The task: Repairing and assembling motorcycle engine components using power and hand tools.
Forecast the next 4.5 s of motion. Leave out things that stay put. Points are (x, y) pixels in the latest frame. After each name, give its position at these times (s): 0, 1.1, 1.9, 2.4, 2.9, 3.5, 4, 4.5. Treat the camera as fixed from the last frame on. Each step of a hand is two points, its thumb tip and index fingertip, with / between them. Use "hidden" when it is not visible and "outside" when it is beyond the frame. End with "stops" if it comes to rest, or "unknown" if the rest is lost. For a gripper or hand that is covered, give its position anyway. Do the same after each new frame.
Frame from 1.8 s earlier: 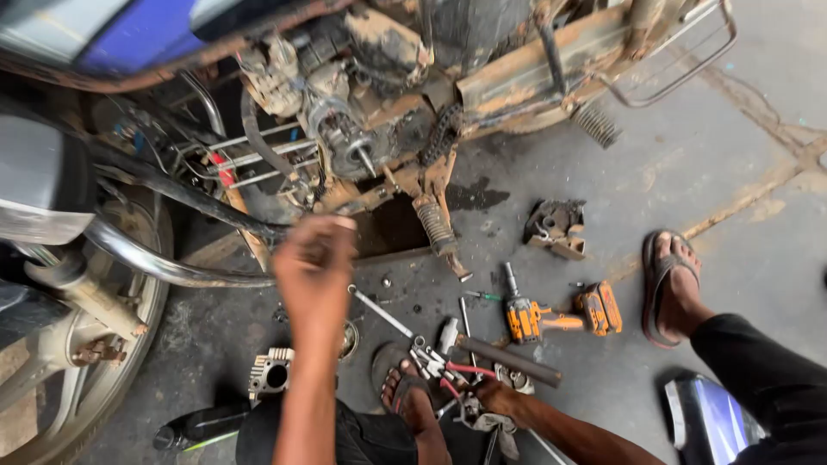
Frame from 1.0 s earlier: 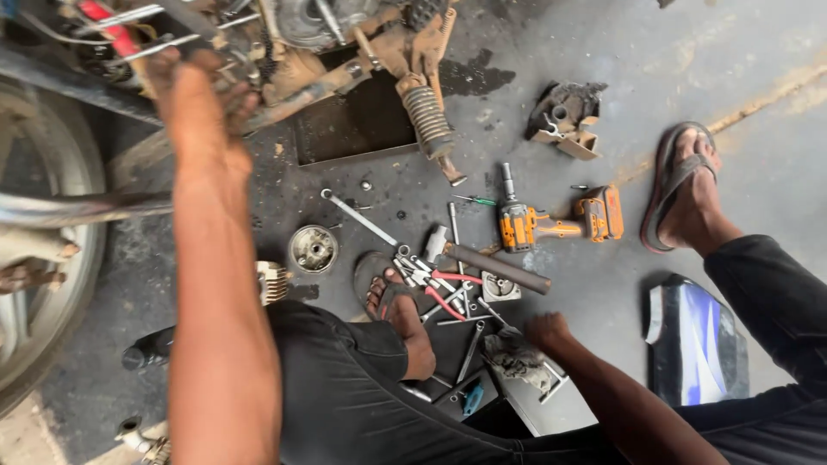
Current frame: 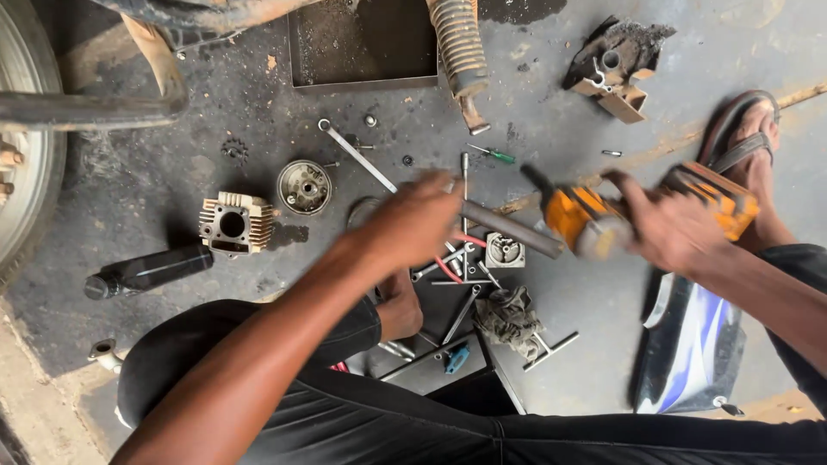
orange cordless impact wrench: (640, 213) (709, 310) (702, 314) (704, 319) (710, 319) (691, 321) (782, 338) (769, 341)
long steel socket extension: hidden hidden hidden hidden hidden (585, 254) (732, 258) (800, 116)
deep steel socket: (534, 177) (404, 243) (402, 223) (402, 223) (402, 223) hidden hidden hidden
red-handled pliers: (457, 256) (457, 256) (457, 256) (463, 264) (475, 267) (478, 283) stops
left hand: (452, 233)/(461, 186) (430, 253)/(413, 254) (441, 239)/(440, 235) (437, 246)/(436, 237) (448, 262)/(478, 253) (572, 264)/(577, 236) (750, 277)/outside (455, 249)/(451, 230)
right hand: (626, 238)/(615, 174) (676, 314)/(676, 307) (683, 321)/(681, 315) (683, 328)/(682, 310) (665, 327)/(682, 315) (652, 336)/(657, 318) (710, 343)/(738, 280) (802, 309)/(775, 273)

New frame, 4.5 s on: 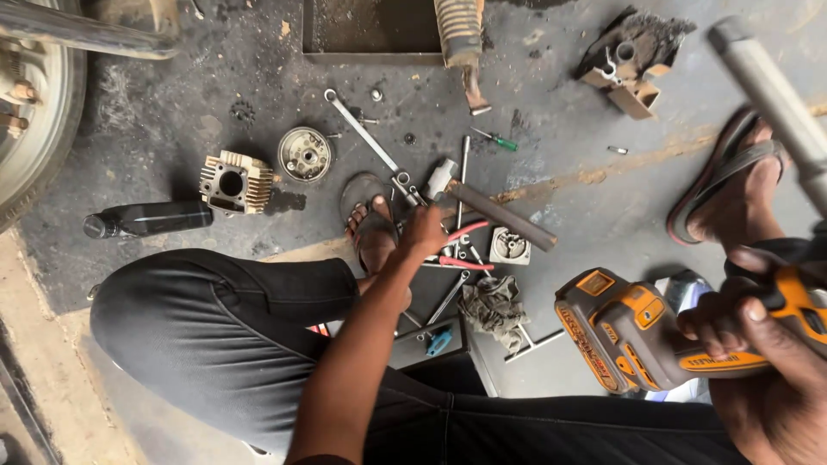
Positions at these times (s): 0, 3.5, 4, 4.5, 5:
orange cordless impact wrench: (724, 338) hidden hidden (736, 313) (537, 44)
long steel socket extension: (779, 106) (598, 387) (518, 229) (474, 141) outside
small steel socket: hidden (373, 141) hidden (287, 25) outside

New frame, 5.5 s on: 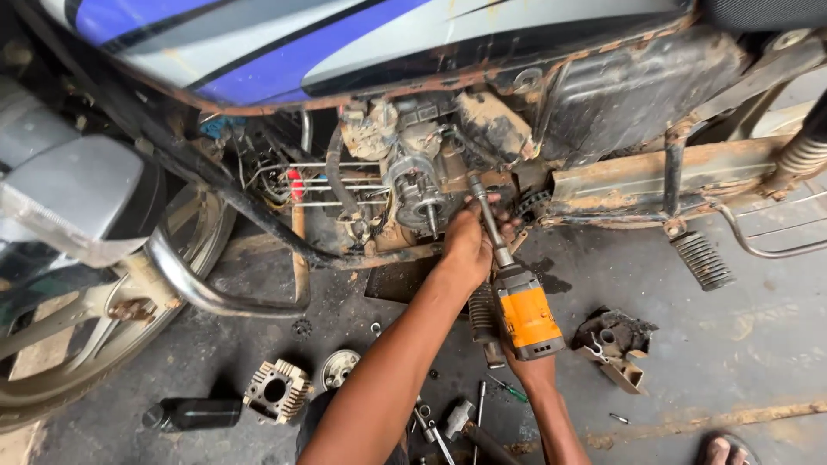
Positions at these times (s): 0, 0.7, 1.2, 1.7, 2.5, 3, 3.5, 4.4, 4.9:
orange cordless impact wrench: (527, 316) (502, 310) (503, 312) (525, 309) (609, 347) (609, 351) (600, 347) (544, 317) (538, 313)
long steel socket extension: (492, 230) (478, 226) (479, 227) (493, 230) (576, 293) (563, 294) (555, 283) (500, 244) (505, 240)
small steel socket: (476, 186) (468, 184) (471, 186) (482, 192) hidden hidden hidden (491, 213) (495, 210)
left hand: (480, 206)/(496, 203) (479, 233)/(498, 239) (483, 234)/(500, 240) (488, 233)/(505, 241) unknown
right hand: (504, 326)/(508, 311) (484, 326)/(494, 309) (494, 313)/(503, 290) (500, 311)/(509, 297) (568, 384)/(569, 373) (559, 379)/(567, 364) (550, 382)/(555, 360) (515, 320)/(525, 313) (504, 325)/(514, 314)

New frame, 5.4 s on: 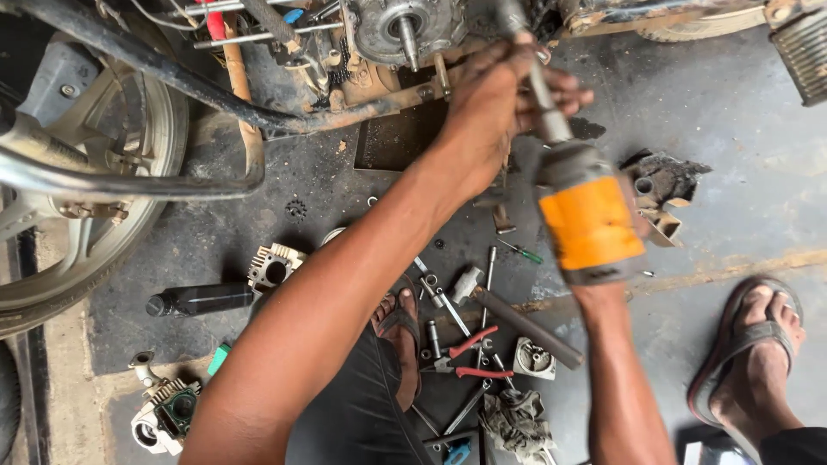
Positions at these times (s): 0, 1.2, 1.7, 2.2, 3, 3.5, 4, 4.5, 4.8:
orange cordless impact wrench: (592, 220) (615, 363) (632, 373) (646, 361) (666, 346) (653, 353) stops
long steel socket extension: (540, 88) (529, 297) (577, 291) (597, 286) (606, 276) (602, 271) stops
small steel socket: (513, 18) (522, 269) (576, 258) (601, 247) (609, 239) stops
T-handle socket wrench: (523, 411) (523, 411) (523, 411) (523, 411) (523, 411) (523, 411) (534, 403) (583, 320) (552, 268)
small steel bolt: hidden (330, 250) (322, 238) (296, 225) (373, 247) (419, 241) (433, 175) (439, 128) (449, 40)
dirty grey rag: (516, 424) (516, 424) (516, 424) (516, 424) (516, 424) outside outside outside hidden
left hand: (525, 49)/(546, 46) (326, 262)/(332, 254) (321, 236)/(320, 232) (284, 232)/(293, 247) (379, 265)/(381, 251) (410, 251)/(429, 245) (402, 189)/(441, 165) (432, 139)/(449, 115) (452, 58)/(458, 23)
right hand: (555, 217)/(574, 190) (604, 385)/(596, 325) (614, 384)/(624, 336) (630, 361)/(627, 332) (638, 360)/(644, 331) (516, 457)/(512, 440) (555, 431)/(552, 420) (610, 340)/(624, 305) (569, 298)/(566, 304)

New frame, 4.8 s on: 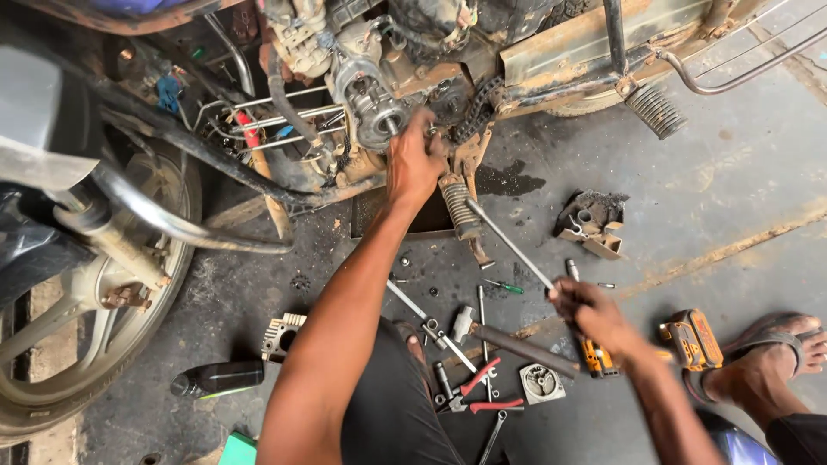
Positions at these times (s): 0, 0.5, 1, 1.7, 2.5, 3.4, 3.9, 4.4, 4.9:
T-handle socket wrench: (532, 269) (530, 218) (485, 363) stops
small steel bolt: (432, 130) (461, 123) (462, 167) (436, 158) (445, 92) (441, 85) (440, 84) (438, 83) hidden
left hand: (435, 141)/(436, 121) (457, 125)/(462, 110) (476, 175)/(480, 166) (433, 165)/(432, 150) (376, 190)/(373, 171) (381, 191)/(379, 174) (378, 191)/(377, 172) (374, 193)/(373, 173) (403, 263)/(403, 241)
right hand: (552, 299)/(552, 307) (545, 250)/(549, 246) (544, 366)/(537, 359) (438, 161)/(440, 153) (449, 96)/(454, 92) (444, 91)/(448, 85) (442, 89)/(449, 86) (441, 88)/(447, 84) (451, 92)/(454, 89)

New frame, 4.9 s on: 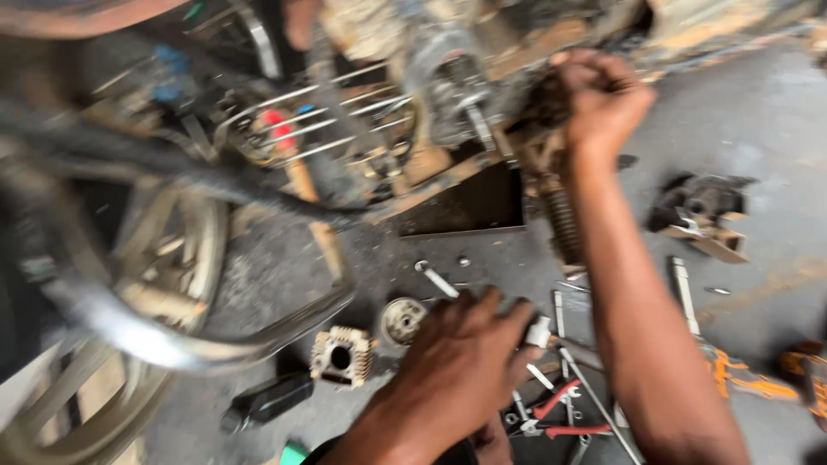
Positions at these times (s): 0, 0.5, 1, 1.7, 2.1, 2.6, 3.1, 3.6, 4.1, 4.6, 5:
left hand: (535, 348)/(522, 303) (510, 394)/(521, 362) (505, 400)/(520, 386) (508, 404)/(519, 385) (506, 387)/(525, 374) (521, 399)/(524, 362) (524, 399)/(527, 357) (524, 402)/(525, 360) (521, 402)/(521, 367) (521, 413)/(516, 378) (523, 408)/(520, 368)
right hand: (568, 64)/(575, 59) (569, 43)/(573, 60) (598, 34)/(595, 52) (589, 40)/(603, 47) (585, 41)/(599, 59) (581, 41)/(584, 61) (578, 47)/(582, 50) (571, 45)/(572, 63) (578, 48)/(598, 51) (585, 42)/(594, 51) (579, 47)/(585, 57)

